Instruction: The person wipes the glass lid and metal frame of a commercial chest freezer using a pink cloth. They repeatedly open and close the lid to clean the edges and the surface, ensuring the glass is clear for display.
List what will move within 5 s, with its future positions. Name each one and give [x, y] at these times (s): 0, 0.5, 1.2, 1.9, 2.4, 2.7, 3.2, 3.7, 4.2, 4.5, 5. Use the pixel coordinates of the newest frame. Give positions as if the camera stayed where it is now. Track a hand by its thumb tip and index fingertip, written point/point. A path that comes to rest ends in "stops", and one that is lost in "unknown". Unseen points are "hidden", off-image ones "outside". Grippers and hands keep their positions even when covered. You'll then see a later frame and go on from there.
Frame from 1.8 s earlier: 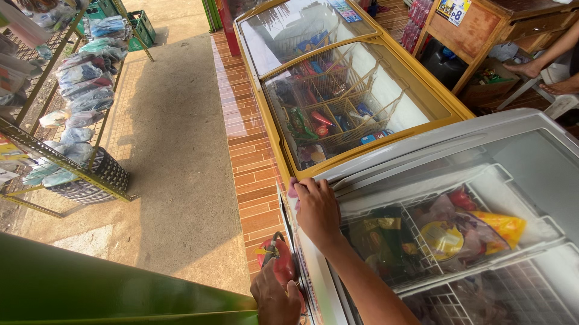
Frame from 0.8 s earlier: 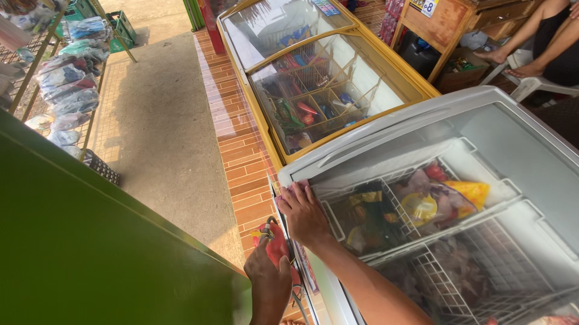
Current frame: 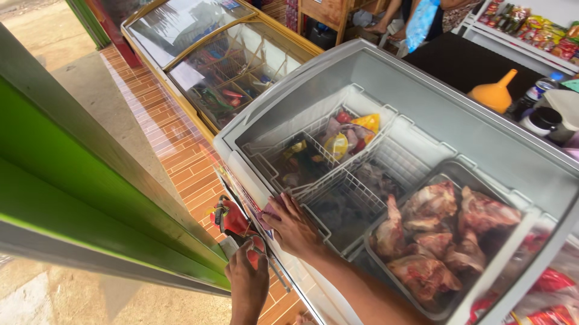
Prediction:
small pink cloth: [269, 217] [331, 284] outside outside outside outside outside hidden hidden hidden outside
left hand: [263, 255]/[249, 240] [316, 292]/[303, 272] outside outside outside outside outside outside outside outside outside
right hand: [274, 231]/[265, 215] [336, 302]/[322, 284] outside outside outside outside outside unknown

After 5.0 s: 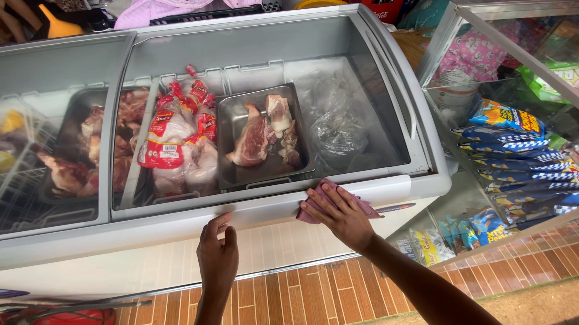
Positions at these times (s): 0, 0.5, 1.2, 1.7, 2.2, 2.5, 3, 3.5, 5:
small pink cloth: [326, 204] [238, 215] [84, 231] [46, 236] [52, 217] [38, 212] outside outside outside
left hand: [230, 227]/[228, 215] [137, 262]/[135, 250] outside outside outside outside outside outside outside
right hand: [324, 216]/[303, 203] [240, 229]/[209, 219] [81, 244]/[43, 236] [47, 250]/[6, 245] [52, 234]/[40, 208] [29, 227]/[30, 200] outside outside outside

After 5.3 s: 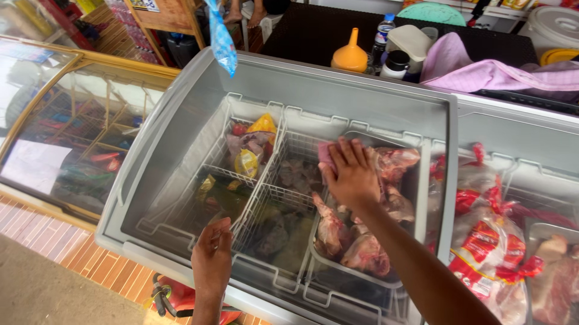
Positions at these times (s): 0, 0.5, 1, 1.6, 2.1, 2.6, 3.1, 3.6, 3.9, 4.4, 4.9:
small pink cloth: [332, 157] [248, 232] [280, 171] [235, 217] [174, 238] [183, 166] [128, 208] [305, 105] [234, 150] [290, 161] [375, 194]
left hand: [225, 233]/[226, 222] [222, 236]/[223, 228] [185, 251]/[186, 239] [167, 258]/[170, 248] [150, 269]/[143, 258] [135, 279]/[128, 269] [137, 261]/[131, 252] [165, 219]/[163, 211] [191, 215]/[191, 206] [205, 222]/[204, 210] [272, 225]/[274, 215]
right hand: [322, 164]/[331, 140] [236, 250]/[236, 217] [269, 182]/[275, 156] [231, 233]/[228, 204] [165, 247]/[164, 218] [168, 174]/[174, 149] [125, 217]/[123, 202] [296, 105]/[306, 92] [224, 159]/[229, 135] [286, 173]/[287, 152] [368, 208]/[375, 186]

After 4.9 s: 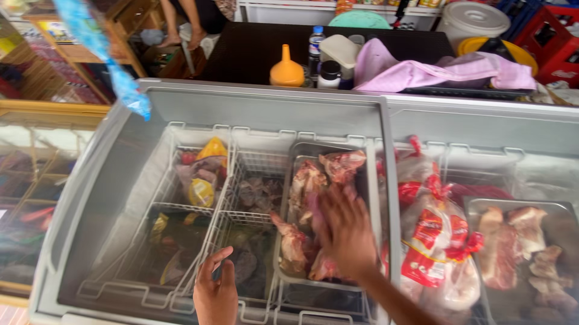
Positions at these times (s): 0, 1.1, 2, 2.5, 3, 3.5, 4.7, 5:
small pink cloth: [326, 206] [375, 103] [357, 116] [209, 158] [238, 152] [337, 178] [343, 116] [334, 101]
left hand: [227, 261]/[229, 248] [266, 231]/[264, 225] [201, 257]/[198, 246] [116, 273]/[109, 264] [111, 287]/[105, 278] [194, 249]/[190, 241] [249, 197]/[247, 191] [231, 221]/[226, 213]
right hand: [321, 222]/[324, 198] [372, 107]/[376, 91] [354, 125]/[355, 116] [204, 167]/[204, 147] [236, 164]/[225, 148] [331, 192]/[335, 167] [340, 131]/[341, 116] [327, 100]/[334, 85]

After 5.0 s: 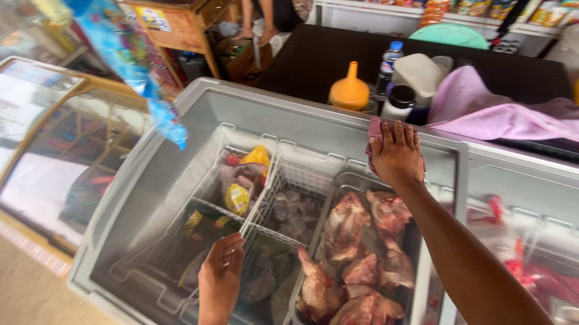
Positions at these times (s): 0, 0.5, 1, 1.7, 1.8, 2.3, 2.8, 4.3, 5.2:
small pink cloth: [383, 140] [252, 189] [183, 268] [172, 231] [131, 270] [128, 206] [112, 205] [180, 159] [349, 139]
left hand: [238, 249]/[237, 238] [207, 281]/[206, 265] outside/[147, 312] outside/[87, 311] [76, 312]/[83, 300] [58, 286]/[63, 275] [19, 289]/[26, 276] [93, 217]/[88, 207] [117, 217]/[117, 207]
right hand: [374, 138]/[386, 122] [244, 199]/[250, 174] [178, 289]/[174, 255] [169, 246]/[175, 218] [126, 289]/[130, 257] [124, 211]/[123, 191] [107, 217]/[112, 199] [175, 168]/[184, 154] [344, 137]/[360, 128]

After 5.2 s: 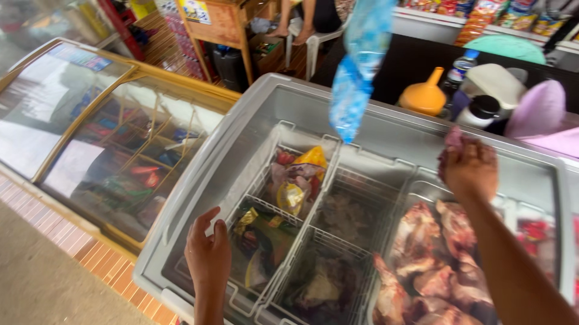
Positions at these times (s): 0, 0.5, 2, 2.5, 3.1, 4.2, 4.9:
small pink cloth: [455, 149] [419, 206] [286, 273] [486, 262] outside outside outside
left hand: [219, 221]/[216, 209] [329, 240]/[326, 225] [281, 299]/[277, 278] [324, 287]/[323, 269] outside/[432, 315] outside outside
right hand: [452, 146]/[467, 137] [418, 221]/[420, 198] [293, 298]/[291, 266] [483, 286]/[484, 252] outside outside outside

